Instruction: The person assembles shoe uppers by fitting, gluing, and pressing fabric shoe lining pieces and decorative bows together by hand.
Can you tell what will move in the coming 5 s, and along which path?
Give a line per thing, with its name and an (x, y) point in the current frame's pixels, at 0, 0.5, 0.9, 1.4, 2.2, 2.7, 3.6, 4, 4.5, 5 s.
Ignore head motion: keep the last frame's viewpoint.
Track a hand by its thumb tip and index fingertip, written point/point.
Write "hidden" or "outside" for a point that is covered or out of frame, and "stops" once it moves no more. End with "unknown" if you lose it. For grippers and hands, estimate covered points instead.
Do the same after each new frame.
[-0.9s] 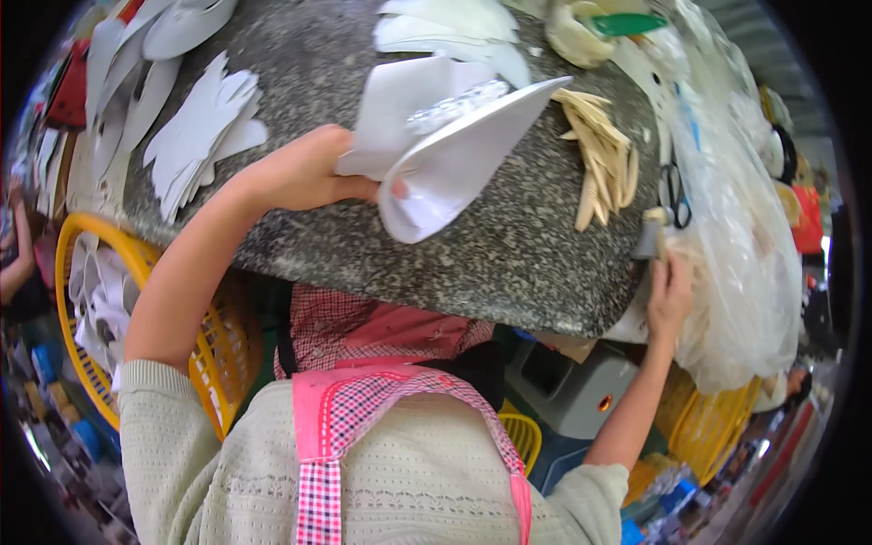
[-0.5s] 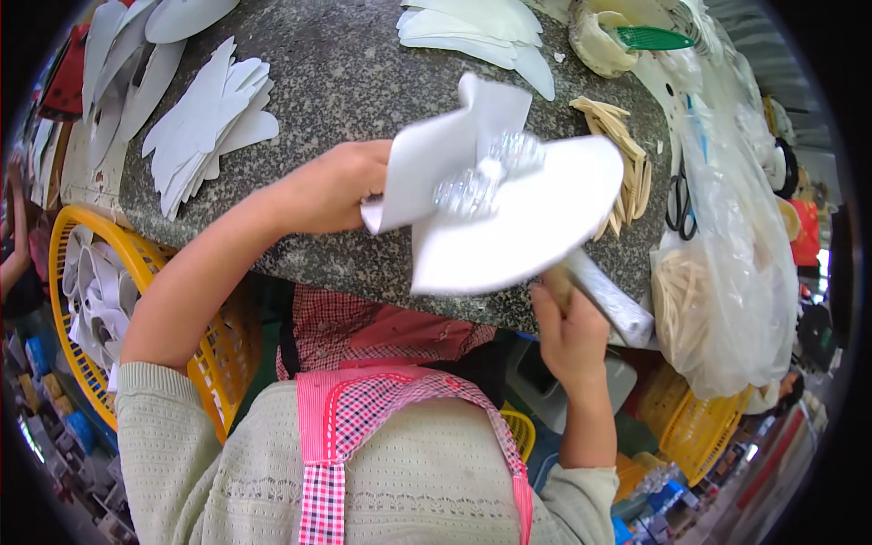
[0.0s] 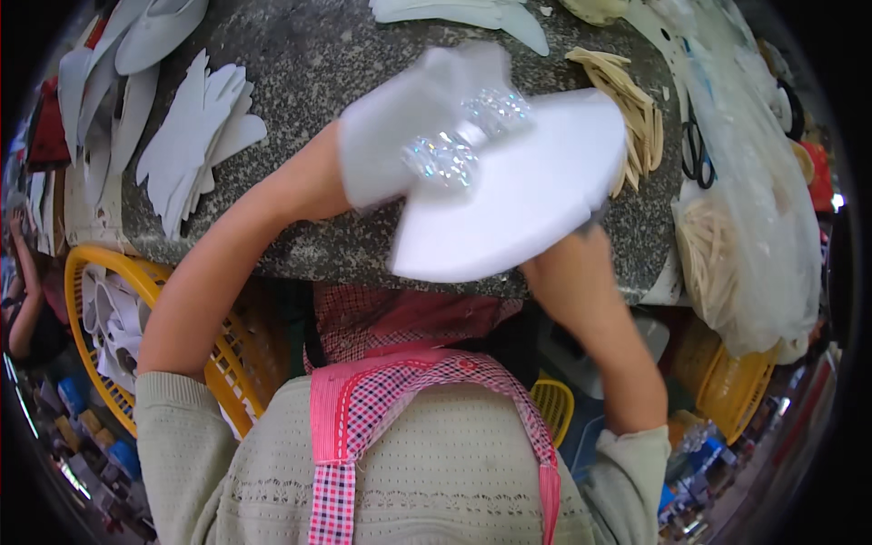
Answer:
white shoe upper with sparkly bow: (477, 170) (484, 75) (520, 92) (447, 142) (441, 100) (419, 107) (420, 82) (420, 75) (361, 119) (358, 136)
hammer with wooden handle: (589, 228) (677, 230) (666, 199) stops
thin beige strip: hidden hidden hidden hidden hidden hidden (590, 191) (445, 168) (368, 150) (364, 153)
left hand: (423, 161)/(449, 110) (432, 155)/(445, 129) (509, 104)/(509, 98) (393, 178)/(408, 135) (390, 156)/(405, 138) (370, 163)/(385, 128) (361, 158)/(387, 130) (362, 150)/(374, 116) (315, 197)/(332, 157) (319, 206)/(336, 169)
right hand: (539, 220)/(544, 199) (655, 235)/(667, 219) (630, 182)/(616, 138) (445, 213)/(445, 195) (605, 70)/(608, 64) (610, 75)/(616, 69) (600, 192)/(602, 186) (487, 164)/(469, 138) (399, 127)/(385, 119) (394, 133)/(380, 124)

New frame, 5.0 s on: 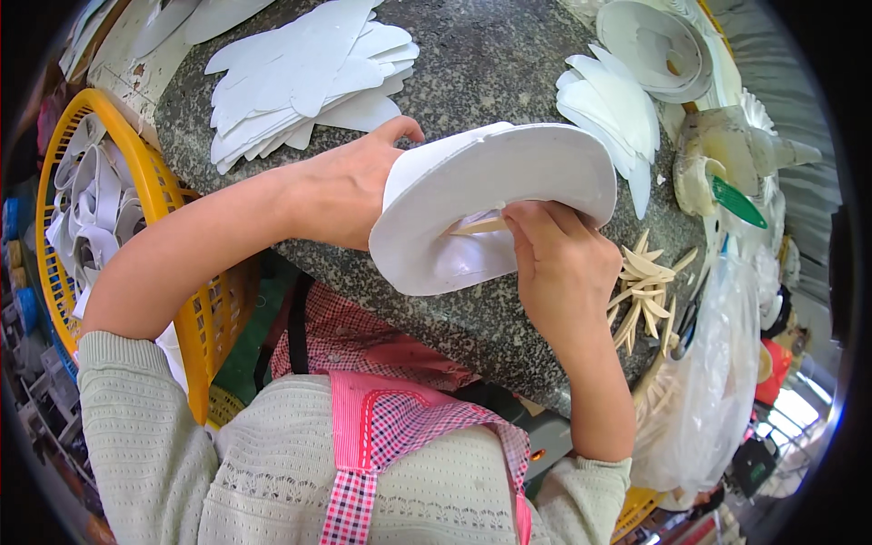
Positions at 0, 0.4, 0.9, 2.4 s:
white shoe upper with sparkly bow: (484, 202) (495, 209) (504, 211) (547, 187)
left hand: (404, 236)/(447, 219) (401, 235)/(450, 225) (420, 245)/(464, 233) (457, 236)/(500, 202)

